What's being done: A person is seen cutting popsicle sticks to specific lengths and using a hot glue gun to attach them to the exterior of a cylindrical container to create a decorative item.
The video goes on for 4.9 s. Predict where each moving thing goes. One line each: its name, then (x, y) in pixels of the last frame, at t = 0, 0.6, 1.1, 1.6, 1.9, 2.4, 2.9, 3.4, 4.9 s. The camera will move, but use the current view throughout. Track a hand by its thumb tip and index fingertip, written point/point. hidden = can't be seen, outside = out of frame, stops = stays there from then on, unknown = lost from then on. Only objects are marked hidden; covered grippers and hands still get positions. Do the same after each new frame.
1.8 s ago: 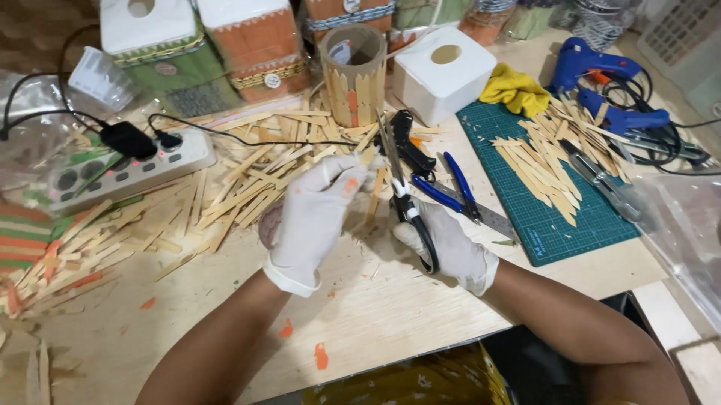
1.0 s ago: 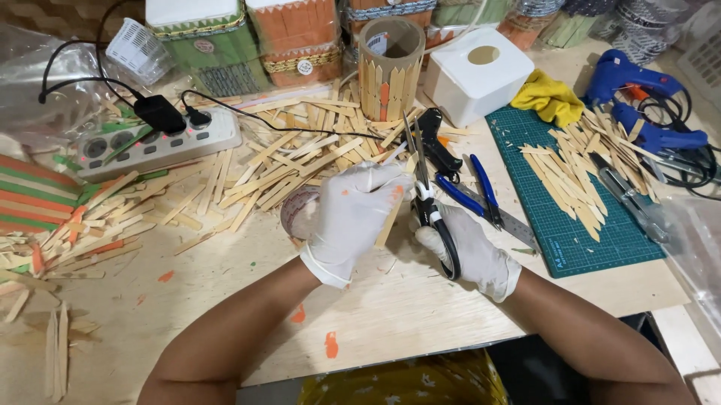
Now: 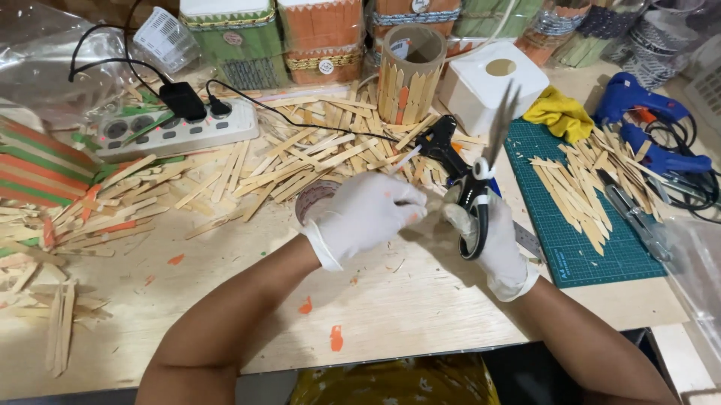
black and white scissors: (482, 172) (530, 160) (462, 186) (446, 191) (444, 193) (443, 193) (441, 195) (454, 181) (442, 197)
pointed wooden popsicle stick: (429, 199) (432, 158) (410, 168) (420, 194) (420, 197) (419, 200) (418, 205) (414, 156) (427, 176)
left hand: (421, 208)/(430, 201) (452, 213)/(450, 205) (414, 163)/(409, 165) (429, 180)/(426, 159) (430, 182)/(425, 162) (429, 188)/(424, 169) (425, 192)/(423, 173) (414, 164)/(422, 151) (444, 189)/(427, 170)
right hand: (434, 204)/(440, 207) (459, 184)/(476, 181) (429, 215)/(436, 209) (429, 228)/(436, 223) (426, 228)/(437, 228) (421, 227)/(439, 231) (411, 224)/(436, 240) (429, 213)/(435, 224) (419, 229)/(430, 238)

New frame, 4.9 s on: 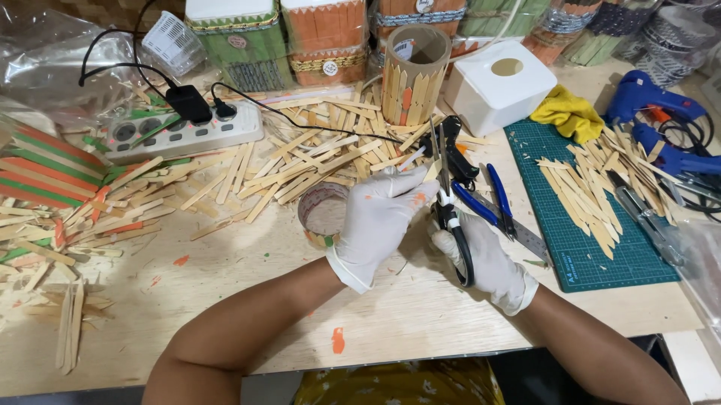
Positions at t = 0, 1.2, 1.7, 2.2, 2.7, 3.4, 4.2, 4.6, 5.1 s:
black and white scissors: (445, 199) (484, 183) (540, 170) (443, 197) (439, 197) (439, 197) (433, 202) stops
pointed wooden popsicle stick: (429, 178) (420, 188) (426, 179) (410, 120) (432, 156) (424, 164) (430, 165) stops
left hand: (447, 192)/(430, 172) (435, 185)/(421, 171) (395, 194)/(408, 179) (384, 150)/(387, 135) (409, 174)/(412, 155) (390, 137)/(408, 152) (403, 181)/(414, 167) stops
right hand: (422, 231)/(433, 240) (431, 216)/(452, 209) (460, 195)/(470, 182) (424, 237)/(418, 242) (421, 240)/(425, 251) (425, 235)/(434, 249) (417, 241)/(422, 249) (417, 244)/(422, 250) (419, 242)/(427, 254)

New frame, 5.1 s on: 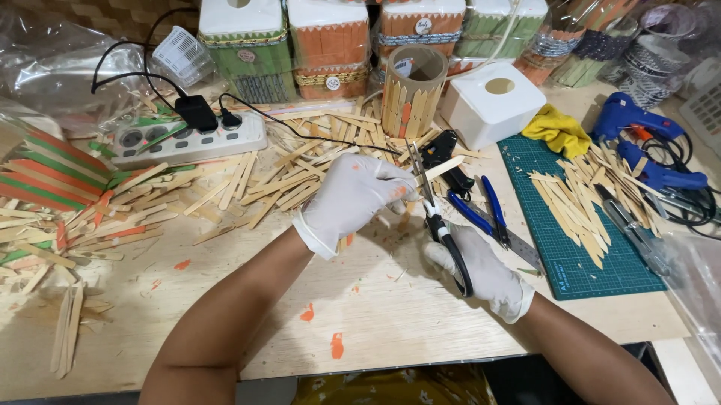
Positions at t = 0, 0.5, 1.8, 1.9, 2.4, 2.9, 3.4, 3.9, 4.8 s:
black and white scissors: (430, 209) (433, 210) (430, 210) (429, 211) (420, 212) (444, 204) (439, 207) (438, 208) (450, 198)
pointed wooden popsicle stick: (430, 172) (432, 174) (429, 178) (430, 178) (405, 191) (425, 174) (424, 186) (422, 190) (409, 163)
left hand: (405, 188)/(414, 173) (411, 193)/(420, 180) (408, 199)/(416, 192) (408, 199)/(416, 194) (396, 196)/(403, 191) (420, 178)/(421, 164) (427, 188)/(424, 171) (427, 190)/(422, 176) (404, 165)/(420, 169)
right hand: (417, 249)/(425, 261) (421, 247)/(432, 261) (423, 243)/(435, 255) (420, 242)/(432, 254) (422, 244)/(437, 264) (424, 237)/(424, 238) (414, 244)/(421, 249) (420, 243)/(427, 254) (426, 234)/(423, 242)

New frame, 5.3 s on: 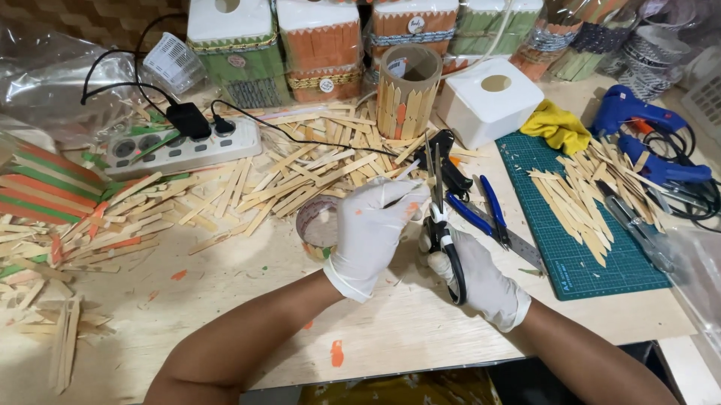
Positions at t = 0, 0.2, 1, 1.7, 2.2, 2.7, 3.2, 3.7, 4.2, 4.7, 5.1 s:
black and white scissors: (439, 215) (439, 216) (454, 199) (494, 172) (497, 177) (491, 178) (486, 177) (473, 176) (468, 176) (471, 177) (477, 179)
pointed wooden popsicle stick: (426, 198) (425, 199) (432, 205) (436, 276) (428, 285) stops
left hand: (423, 196)/(418, 180) (428, 202)/(421, 186) (429, 207)/(429, 197) (438, 287)/(430, 273) (365, 191)/(363, 192) (339, 201)/(335, 219) (344, 152)/(345, 152) (303, 135)/(307, 137) (317, 160)/(314, 162) (316, 146)/(308, 138) (337, 176)/(332, 161)
right hand: (412, 255)/(419, 253) (416, 255)/(418, 255) (434, 235)/(445, 246) (466, 199)/(467, 215) (462, 205)/(463, 217) (459, 207)/(466, 214) (455, 207)/(464, 214) (455, 208)/(456, 215) (449, 203)/(455, 222) (449, 203)/(454, 218) (448, 205)/(454, 214)

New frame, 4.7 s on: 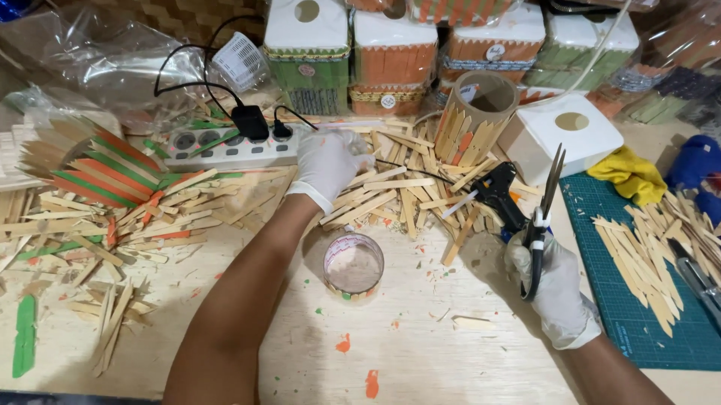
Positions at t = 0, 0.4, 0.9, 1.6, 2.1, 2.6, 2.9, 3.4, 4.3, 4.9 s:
black and white scissors: (541, 219) (545, 221) (543, 220) (529, 220) (498, 225) (477, 230) (470, 233) (454, 248) (444, 243) (557, 194)
left hand: (372, 161)/(364, 151) (390, 194)/(387, 178) (381, 165)/(379, 163) (383, 156)/(380, 150) (388, 164)/(385, 155) (390, 164)/(384, 155) (387, 164)/(384, 156) (388, 165)/(384, 157) (388, 167)/(384, 161) (404, 172)/(407, 162)
right hand: (513, 244)/(514, 259) (508, 244)/(512, 253) (507, 242)/(511, 252) (498, 246)/(511, 256) (485, 255)/(504, 242) (483, 263)/(500, 238) (483, 266)/(496, 236) (479, 281)/(484, 240) (465, 276)/(474, 239) (537, 223)/(553, 216)

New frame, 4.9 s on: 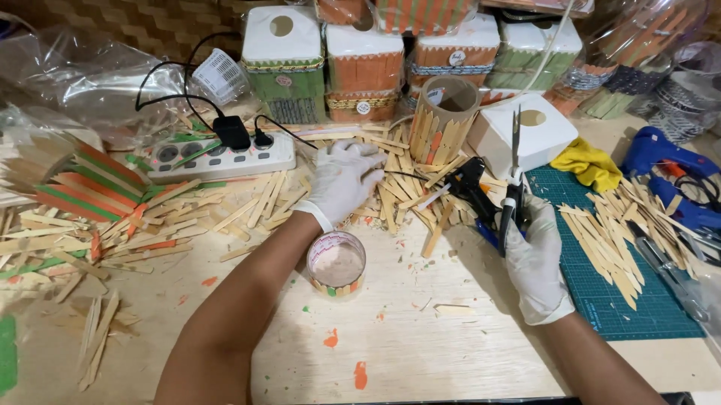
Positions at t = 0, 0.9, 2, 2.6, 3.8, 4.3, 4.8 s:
black and white scissors: (515, 180) (515, 185) (482, 192) (457, 233) (440, 246) stops
pointed wooden popsicle stick: (455, 309) (455, 309) (455, 309) (455, 309) (452, 227) (353, 191) (311, 194)
short popsicle stick offcut: hidden hidden hidden (383, 185) (370, 255) (335, 207) hidden
left hand: (380, 172)/(382, 162) (380, 139)/(377, 128) (359, 193)/(352, 186) (411, 185)/(407, 193) (391, 281)/(392, 262) (336, 208)/(341, 196) (275, 190)/(288, 188)
right hand: (500, 207)/(514, 201) (496, 213)/(510, 205) (485, 228)/(503, 207) (477, 252)/(490, 223) (459, 247)/(465, 237) (358, 207)/(360, 194) (314, 201)/(314, 193)

